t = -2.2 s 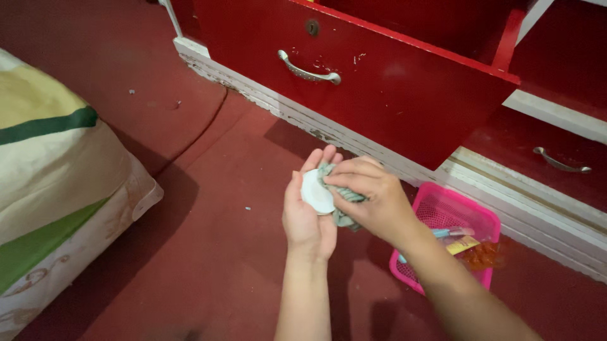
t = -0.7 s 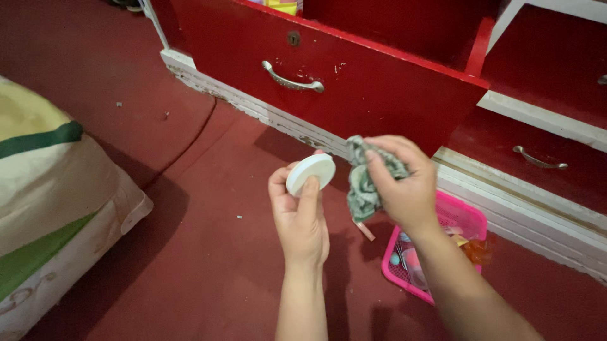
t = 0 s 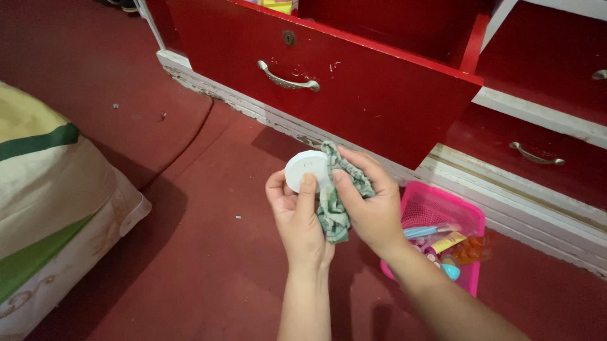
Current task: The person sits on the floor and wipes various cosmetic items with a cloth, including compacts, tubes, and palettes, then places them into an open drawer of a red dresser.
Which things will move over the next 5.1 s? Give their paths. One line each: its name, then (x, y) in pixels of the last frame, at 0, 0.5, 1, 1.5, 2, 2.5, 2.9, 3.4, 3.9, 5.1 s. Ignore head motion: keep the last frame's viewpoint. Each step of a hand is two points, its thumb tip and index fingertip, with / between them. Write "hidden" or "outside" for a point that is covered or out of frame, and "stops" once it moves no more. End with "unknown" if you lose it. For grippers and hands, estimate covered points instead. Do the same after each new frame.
round white compact: (307, 171) (293, 161) (322, 179) (347, 181) (352, 126) outside outside (319, 48) (300, 69) (301, 58)
green striped cloth: (337, 194) (327, 217) (338, 176) (380, 178) (417, 206) (461, 45) (439, 59) (355, 81) (333, 102) (541, 176)
left hand: (305, 177)/(293, 170) (293, 172)/(287, 175) (310, 178)/(332, 152) (323, 182)/(334, 166) (338, 119)/(354, 99) (364, 17)/(333, 14) (365, 46)/(325, 27) (368, 50)/(285, 44) (370, 56)/(293, 55) (476, 222)/(487, 216)
right hand: (337, 175)/(339, 150) (314, 202)/(310, 186) (324, 173)/(334, 144) (376, 143)/(371, 137) (381, 143)/(368, 166) outside outside/(408, 20) (330, 51)/(327, 61) (311, 77)/(319, 87) (564, 145)/(556, 143)

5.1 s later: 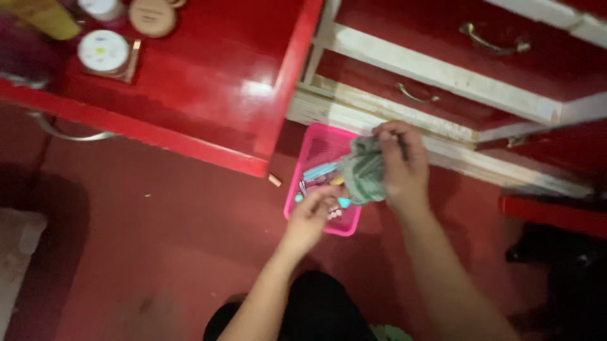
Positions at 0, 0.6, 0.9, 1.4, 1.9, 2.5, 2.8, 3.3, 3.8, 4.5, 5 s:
green striped cloth: (364, 170) (333, 227) (328, 229) (330, 252) (234, 240) outside outside outside outside (26, 333) outside
two-pan pink blush palette: (320, 194) (320, 194) (310, 203) (307, 222) (169, 247) (76, 335) outside outside outside outside (2, 337)
left hand: (330, 199)/(341, 189) (295, 222)/(299, 213) (298, 223)/(302, 213) (277, 227)/(286, 219) (112, 252)/(151, 207) outside/(5, 274) outside outside outside outside outside
right hand: (385, 136)/(380, 133) (323, 198)/(327, 194) (314, 200)/(320, 194) (319, 220)/(317, 218) (255, 220)/(254, 179) outside outside outside outside (6, 315)/(3, 271) outside

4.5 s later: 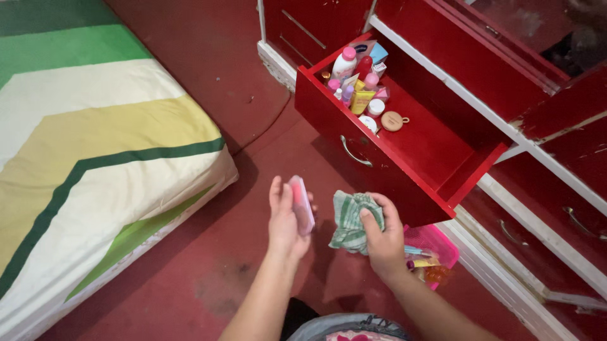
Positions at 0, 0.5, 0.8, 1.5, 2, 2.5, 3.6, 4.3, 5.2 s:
green striped cloth: (356, 222) (335, 186) (312, 210) (324, 191) (338, 181) (327, 212) (329, 202) (344, 201) (445, 159)
two-pan pink blush palette: (301, 205) (322, 217) (302, 215) (311, 210) (323, 207) (313, 192) (298, 204) (315, 200) (409, 137)
left hand: (282, 187)/(290, 178) (310, 196)/(329, 183) (285, 184)/(315, 169) (286, 181)/(327, 167) (311, 187)/(334, 170) (305, 189)/(320, 167) (285, 176)/(325, 161) (313, 167)/(338, 161) (399, 166)/(364, 151)
right hand: (364, 211)/(365, 196) (329, 189)/(327, 171) (310, 219)/(306, 199) (318, 200)/(314, 181) (331, 173)/(327, 163) (316, 215)/(312, 202) (327, 198)/(324, 185) (341, 197)/(335, 182) (429, 135)/(426, 130)

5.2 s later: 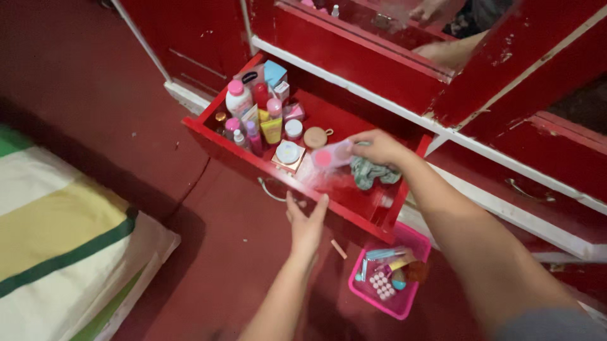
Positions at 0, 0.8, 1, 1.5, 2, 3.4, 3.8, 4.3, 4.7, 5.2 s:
green striped cloth: (373, 170) (340, 168) (343, 190) (338, 190) (371, 194) (391, 320) (420, 310) (430, 301) (316, 309) (277, 335)
two-pan pink blush palette: (333, 155) (307, 169) stops
clear twelve-pan eyeshadow palette: (382, 285) (382, 285) (382, 285) (382, 285) (382, 285) (384, 301) (401, 284) (360, 282) (328, 284) (284, 288)
left hand: (324, 199)/(287, 191) (325, 203)/(290, 191) (325, 202)/(290, 189) (325, 203)/(290, 192) (321, 209)/(323, 203) (370, 303)/(371, 300) (375, 296)/(372, 286) (338, 266)/(353, 246) (305, 287)/(330, 265) (251, 290)/(279, 260)
right hand: (348, 152)/(345, 145) (322, 162)/(327, 149) (317, 189)/(323, 159) (307, 183)/(324, 157) (369, 164)/(365, 153) (382, 295)/(383, 292) (411, 278)/(406, 276) (443, 263)/(423, 249) (308, 323)/(307, 309) outside/(276, 334)

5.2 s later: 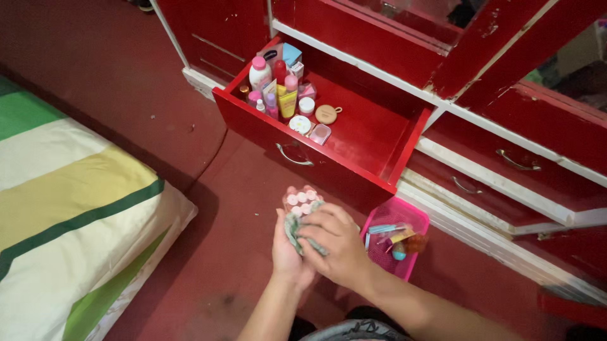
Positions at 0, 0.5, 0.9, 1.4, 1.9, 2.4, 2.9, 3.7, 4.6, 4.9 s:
green striped cloth: (302, 233) (329, 190) (336, 192) (300, 208) (304, 207) (287, 229) (284, 226) (296, 198) (300, 219) (320, 181)
clear twelve-pan eyeshadow palette: (304, 210) (312, 225) (299, 218) (306, 227) (308, 224) (293, 207) (293, 206) (308, 221) (278, 189) (292, 194)
left hand: (278, 210)/(301, 190) (290, 214)/(301, 198) (275, 202)/(307, 193) (290, 196)/(308, 180) (284, 198)/(306, 184) (248, 196)/(290, 175) (249, 197)/(291, 174) (312, 222)/(310, 199) (259, 192)/(261, 180) (292, 197)/(280, 180)
right hand: (303, 242)/(301, 231) (326, 175)/(338, 157) (336, 183)/(349, 174) (296, 213)/(288, 194) (301, 203)/(293, 186) (287, 238)/(278, 223) (275, 242)/(265, 224) (297, 190)/(292, 177) (299, 206)/(299, 193) (324, 160)/(320, 155)

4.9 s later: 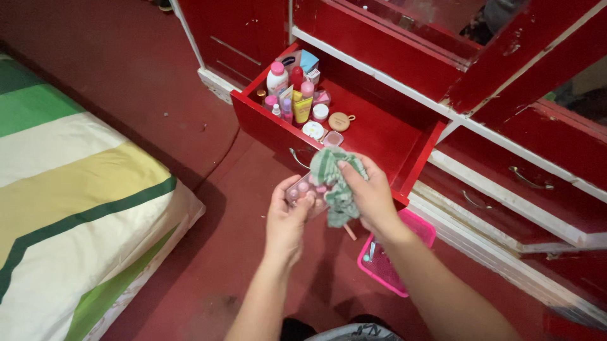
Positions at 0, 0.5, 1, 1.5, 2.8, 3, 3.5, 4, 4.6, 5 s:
green striped cloth: (339, 183) (317, 202) (314, 216) (308, 190) (331, 212) (327, 212) (343, 211) (378, 158) (368, 173) (367, 176)
clear twelve-pan eyeshadow palette: (308, 194) (305, 170) (291, 191) hidden (301, 170) (298, 169) (300, 170) (361, 116) (348, 152) (346, 153)
left hand: (309, 196)/(297, 179) (299, 185)/(295, 183) (266, 167)/(279, 162) (280, 169)/(305, 160) (277, 163)/(270, 152) (279, 168)/(278, 153) (286, 169)/(281, 155) (302, 171)/(300, 159) (335, 170)/(320, 146) (333, 175)/(326, 155)
right hand: (344, 162)/(339, 157) (318, 192)/(316, 177) (314, 210)/(322, 187) (293, 202)/(289, 184) (316, 182)/(311, 177) (316, 181)/(307, 176) (327, 178)/(318, 175) (368, 125)/(362, 133) (352, 158)/(349, 165) (351, 157)/(352, 165)

